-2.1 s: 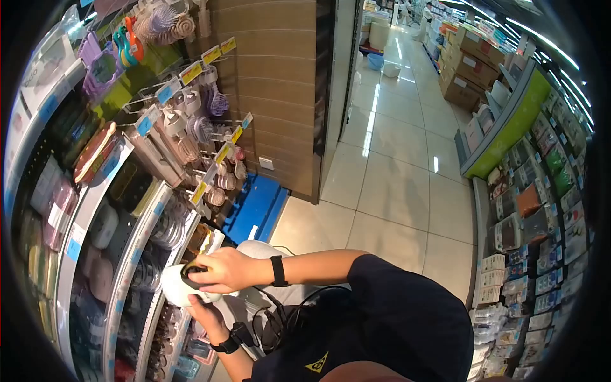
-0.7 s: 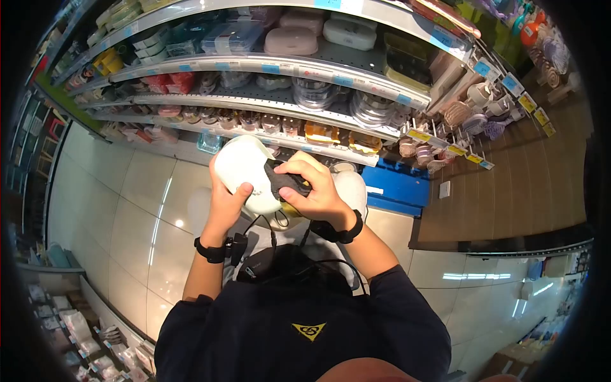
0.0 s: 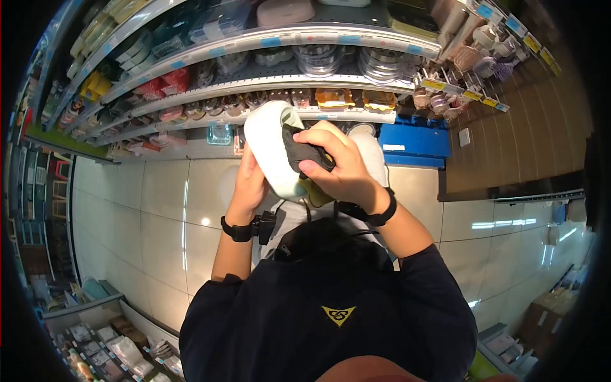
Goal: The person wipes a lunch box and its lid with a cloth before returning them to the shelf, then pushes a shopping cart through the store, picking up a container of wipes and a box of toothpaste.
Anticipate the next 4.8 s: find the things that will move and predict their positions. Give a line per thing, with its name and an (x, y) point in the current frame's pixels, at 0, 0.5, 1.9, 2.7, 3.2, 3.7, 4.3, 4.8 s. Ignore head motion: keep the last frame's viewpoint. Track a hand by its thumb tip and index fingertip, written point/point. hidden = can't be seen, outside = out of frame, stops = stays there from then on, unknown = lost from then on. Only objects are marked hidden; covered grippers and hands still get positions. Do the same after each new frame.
pale green oval box: (273, 148) (270, 159) (279, 150) (271, 139) (321, 32) (353, 6) (350, 11) (350, 11)
pale pink oval box: (284, 11) (284, 11) (284, 11) (284, 11) (284, 11) (284, 11) (281, 10) outside
dark gray and yellow cloth: (307, 158) (277, 138) (289, 162) (314, 157) (383, 133) (424, 157) (412, 151) (408, 147)
left hand: (269, 154)/(267, 130) (236, 158)/(271, 147) (255, 148)/(279, 142) (257, 140)/(266, 126) (326, 58)/(310, 9) (359, 22)/outside (281, 24)/(266, 11) (275, 15)/outside
right hand: (302, 168)/(297, 135) (273, 148)/(271, 132) (288, 176)/(284, 158) (311, 169)/(308, 152) (376, 128)/(383, 116) (425, 146)/(432, 140) (411, 140)/(418, 133) (406, 138)/(413, 131)

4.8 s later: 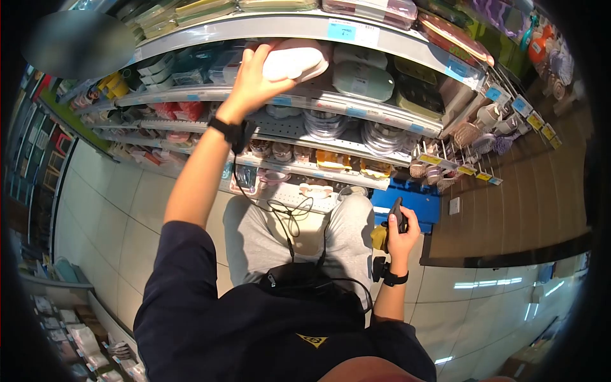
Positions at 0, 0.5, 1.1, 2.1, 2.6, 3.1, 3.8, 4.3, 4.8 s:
pale pink oval box: (296, 61) (288, 184) (289, 192) (298, 208) (296, 207) (291, 205) (287, 211) (287, 201) (287, 204)
dark gray and yellow cloth: (391, 223) (321, 204) (279, 211) (281, 222) (291, 235) (338, 213) (330, 218) (325, 206) (324, 205)
left hand: (292, 81)/(276, 48) (255, 178)/(290, 176) (262, 185)/(289, 181) (271, 193)/(298, 196) (268, 193)/(298, 192) (288, 216)/(290, 190) (292, 234)/(276, 193) (292, 221)/(282, 194) (292, 222)/(279, 197)
right hand: (391, 215)/(399, 208) (312, 201)/(318, 181) (279, 222)/(271, 204) (283, 232)/(275, 218) (293, 247)/(288, 235) (338, 202)/(341, 189) (328, 215)/(333, 201) (323, 204)/(325, 186) (325, 208)/(320, 194)

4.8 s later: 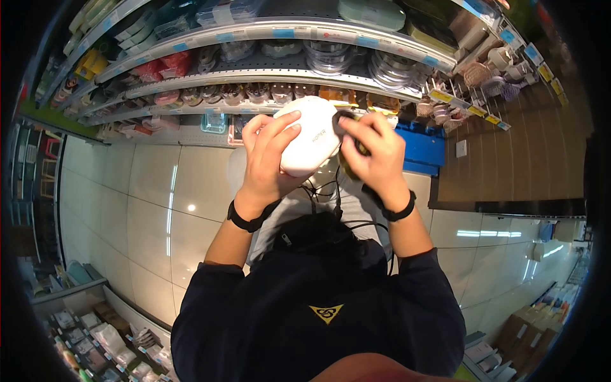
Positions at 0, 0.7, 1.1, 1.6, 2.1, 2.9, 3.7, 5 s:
pale pink oval box: (307, 136) (309, 140) (313, 144) (303, 11) (304, 1) (319, 3) (319, 3) hidden
dark gray and yellow cloth: (348, 136) (379, 137) (359, 145) (417, 148) (439, 188) (460, 118) (541, 204) (500, 365)
left hand: (313, 159)/(300, 127) (314, 176)/(281, 127) (318, 177)/(307, 130) (300, 19)/outside (300, 5)/outside (308, 117)/(311, 116) (366, 150)/(371, 149) (565, 275)/(564, 274)
right hand: (349, 139)/(344, 122) (377, 134)/(377, 115) (351, 139)/(351, 123) (420, 136)/(425, 127) (444, 175)/(449, 170) (470, 105)/(475, 104) (544, 176)/(558, 158) (503, 362)/(504, 364)

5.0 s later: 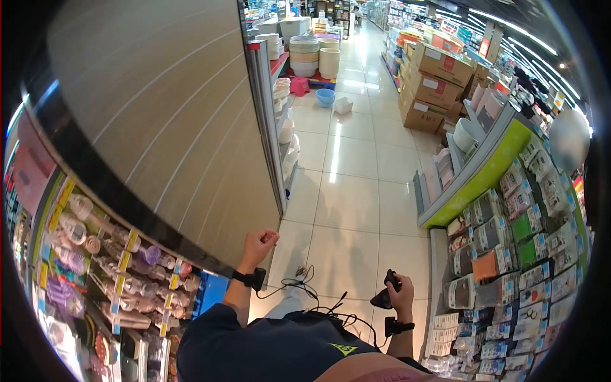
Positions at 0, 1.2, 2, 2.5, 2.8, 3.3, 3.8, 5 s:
dark gray and yellow cloth: (388, 290) (367, 87) (330, 63) (265, 45) (238, 51) (206, 87) (183, 99) (120, 105)
left hand: (277, 235)/(276, 236) (325, 76)/(323, 80) (282, 57)/(282, 57) (259, 57)/(257, 59) (241, 51)/(236, 53) (207, 86)/(206, 89) (179, 100)/(180, 102) (119, 105)/(118, 107)
right hand: (387, 284)/(395, 276) (366, 86)/(367, 82) (328, 61)/(329, 60) (266, 45)/(263, 44) (238, 49)/(235, 49) (233, 56)/(234, 57) (174, 63)/(174, 64) (127, 86)/(127, 87)

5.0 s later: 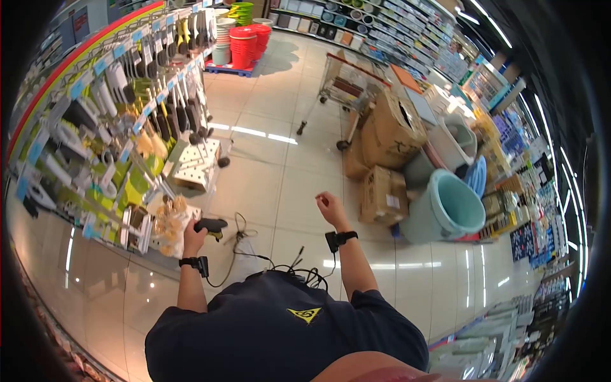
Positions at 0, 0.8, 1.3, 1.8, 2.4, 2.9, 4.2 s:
dark gray and yellow cloth: (211, 227) (252, 75) (247, 45) (288, 24) (290, 27) (339, 26) (364, 24)
left hand: (205, 228)/(199, 224) (249, 74)/(247, 73) (247, 43)/(244, 42) (284, 22)/(282, 22) (291, 25)/(290, 25) (336, 24)/(336, 24) (361, 23)/(362, 23)
right hand: (318, 199)/(317, 197) (326, 97)/(328, 104) (299, 38)/(299, 37) (335, 47)/(335, 47) (345, 40)/(345, 41) (365, 47)/(365, 51) (370, 50)/(368, 52)

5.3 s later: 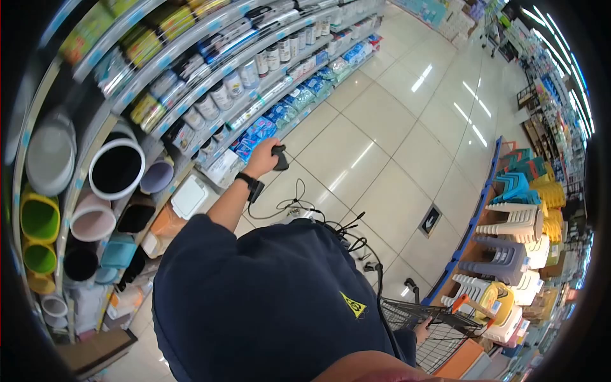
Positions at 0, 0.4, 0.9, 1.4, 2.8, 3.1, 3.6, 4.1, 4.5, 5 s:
dark gray and yellow cloth: (279, 158) (413, 113) (491, 205) (463, 204) (433, 97) (437, 96) (444, 96) (463, 113) (465, 114) (469, 121)
shopping cart with orange handle: (434, 332) (447, 309) (448, 308) (419, 254) (410, 126) (413, 130) (417, 140) (427, 153) stops
white cylindrical package with red label: hidden hidden hidden hidden outside (301, 2) (339, 25) (425, 105) (419, 111) (417, 114)
left hand: (274, 154)/(279, 144) (410, 112)/(421, 105) (490, 199)/(501, 211) (461, 209)/(466, 223) (427, 95)/(435, 106) (432, 96)/(440, 106) (441, 97)/(447, 104) (460, 112)/(462, 118) (466, 116)/(467, 121) (466, 117)/(468, 122)
right hand: (431, 315)/(426, 328) (427, 311)/(430, 317) (421, 275)/(424, 286) (402, 189)/(404, 195) outside (316, 0)/outside (351, 19)/(338, 12) (418, 83)/(411, 88) (419, 94)/(410, 104) (411, 95)/(408, 101)

